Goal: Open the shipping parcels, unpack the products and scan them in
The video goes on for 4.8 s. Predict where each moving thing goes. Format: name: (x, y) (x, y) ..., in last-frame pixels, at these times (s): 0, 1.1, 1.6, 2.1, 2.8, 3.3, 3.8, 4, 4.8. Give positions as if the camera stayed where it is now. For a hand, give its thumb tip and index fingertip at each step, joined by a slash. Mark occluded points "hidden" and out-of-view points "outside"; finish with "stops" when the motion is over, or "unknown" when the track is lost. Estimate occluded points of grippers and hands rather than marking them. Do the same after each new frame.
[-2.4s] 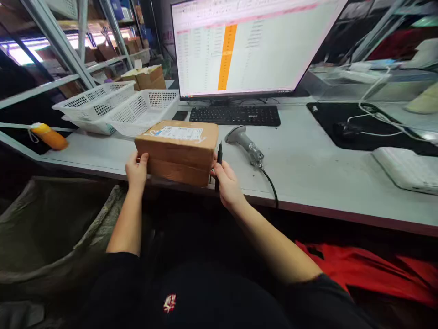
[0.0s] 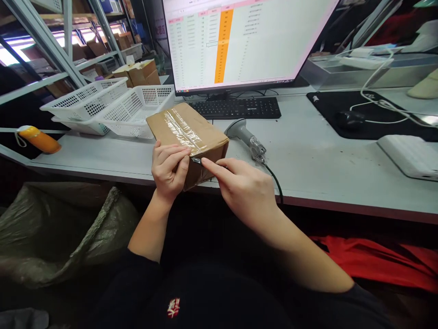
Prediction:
brown cardboard shipping box: (188, 143) (188, 143) (188, 142) (180, 144) (203, 139) (208, 139) (208, 137) (206, 139) (199, 151)
black utility knife: (207, 164) (203, 166) (238, 164) (220, 169) (262, 146) (222, 165) (248, 156) (267, 172) (251, 122)
left hand: (186, 156)/(190, 153) (184, 154)/(189, 151) (187, 157)/(191, 154) (138, 129)/(143, 129) (194, 157)/(193, 147) (204, 155)/(203, 145) (203, 153)/(202, 145) (221, 163)/(220, 152) (179, 168)/(186, 159)
right hand: (222, 171)/(202, 160) (216, 172)/(199, 161) (233, 168)/(226, 156) (215, 165)/(204, 170) (251, 147)/(248, 129) (226, 172)/(212, 161) (252, 165)/(242, 152) (268, 162)/(253, 160) (255, 116)/(243, 113)

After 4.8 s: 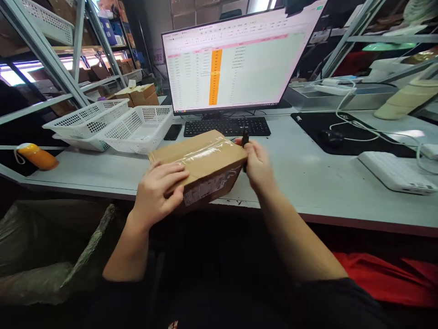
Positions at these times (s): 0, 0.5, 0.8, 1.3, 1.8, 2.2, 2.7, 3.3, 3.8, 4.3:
brown cardboard shipping box: (198, 170) (182, 161) (182, 160) (183, 166) (196, 171) (196, 173) (195, 180) stops
black utility knife: (245, 144) (218, 152) (212, 156) (229, 151) (300, 159) (299, 165) stops
left hand: (181, 187)/(187, 179) (189, 195)/(190, 182) (188, 193)/(190, 182) (188, 195)/(189, 183) (187, 172)/(187, 152) (189, 159)/(189, 151) (189, 162)/(193, 153) (189, 162)/(197, 139) (190, 159)/(201, 126) (185, 156)/(199, 126)
right hand: (248, 139)/(238, 135) (191, 166)/(187, 169) (184, 168)/(184, 171) (199, 161)/(201, 169) (280, 155)/(277, 155) (225, 152)/(216, 149) (198, 181)/(196, 160) (188, 174)/(197, 153) (189, 169)/(197, 152) (187, 168)/(186, 154)

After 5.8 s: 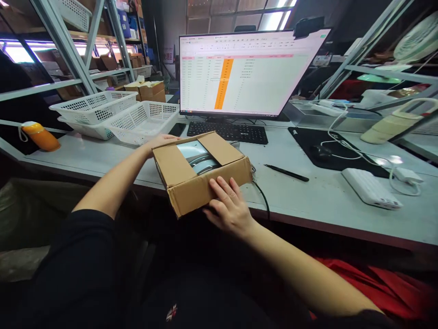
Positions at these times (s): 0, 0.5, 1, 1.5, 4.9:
brown cardboard shipping box: (200, 169) (199, 170) (203, 171) (199, 173) (182, 176)
light blue product carton: (193, 150) (193, 150) (193, 150) (193, 150) (166, 156)
left hand: (182, 141)/(183, 143) (199, 165)/(190, 167) (168, 221)/(154, 194) (163, 200)/(151, 190) (138, 190)/(145, 191)
right hand: (207, 210)/(214, 208) (211, 155)/(207, 137) (239, 150)/(228, 149) (187, 166)/(167, 159) (176, 163)/(161, 153)

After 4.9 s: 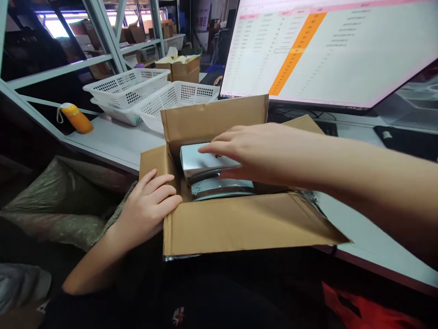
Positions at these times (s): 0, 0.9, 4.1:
brown cardboard shipping box: (229, 192) (143, 171) (168, 130)
light blue product carton: (205, 157) (272, 78) (220, 136)
grey handheld barcode scanner: hidden (304, 171) (321, 162)
left hand: (173, 201)/(180, 201) (115, 203)/(128, 196) (246, 155)/(241, 144)
right hand: (224, 175)/(204, 158) outside (311, 152)/(315, 141)

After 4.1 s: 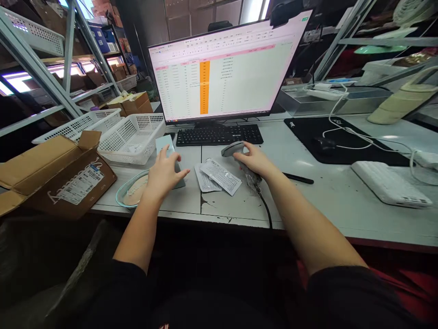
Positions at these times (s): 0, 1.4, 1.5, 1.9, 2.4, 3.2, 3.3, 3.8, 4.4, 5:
black utility knife: (294, 177) (294, 177) (294, 177) (285, 176) (285, 181) stops
light blue product carton: (168, 157) (173, 154) (175, 154) (175, 152) (179, 153) stops
grey handheld barcode scanner: (242, 161) (254, 173) stops
left hand: (186, 169)/(179, 162) (175, 165)/(177, 166) (176, 166)/(178, 168) (179, 169)/(179, 165) (176, 169)/(177, 166) (180, 171)/(173, 165) stops
right hand: (232, 155)/(236, 145) (246, 154)/(244, 159) (260, 148)/(258, 151) (281, 175)/(276, 173) (310, 140)/(321, 136) (319, 142)/(324, 139) stops

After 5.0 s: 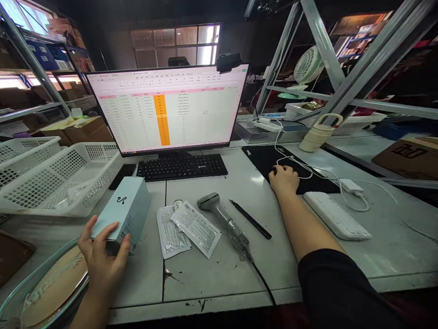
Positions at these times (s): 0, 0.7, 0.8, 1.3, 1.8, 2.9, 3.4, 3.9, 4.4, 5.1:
light blue product carton: (124, 211) (124, 210) (124, 211) (123, 211) (124, 211) (123, 210) (124, 210) (114, 207) stops
oval clear pouch with blue trim: (49, 287) (49, 287) (49, 287) (49, 287) (49, 287) (49, 287) (49, 287) (49, 287) (77, 311) outside
left hand: (129, 234)/(117, 225) (128, 234)/(117, 225) (129, 234)/(116, 224) (129, 234)/(116, 224) (129, 234)/(117, 224) (124, 237)/(119, 224) (123, 234)/(119, 223) (42, 301)/outside outside outside/(53, 291)
right hand: (272, 171)/(273, 168) (273, 171)/(274, 168) (273, 171)/(273, 168) (272, 171)/(273, 168) (272, 171)/(274, 167) (269, 170)/(271, 167) (267, 171)/(272, 166) (241, 198)/(238, 181) (82, 314)/(106, 246) outside

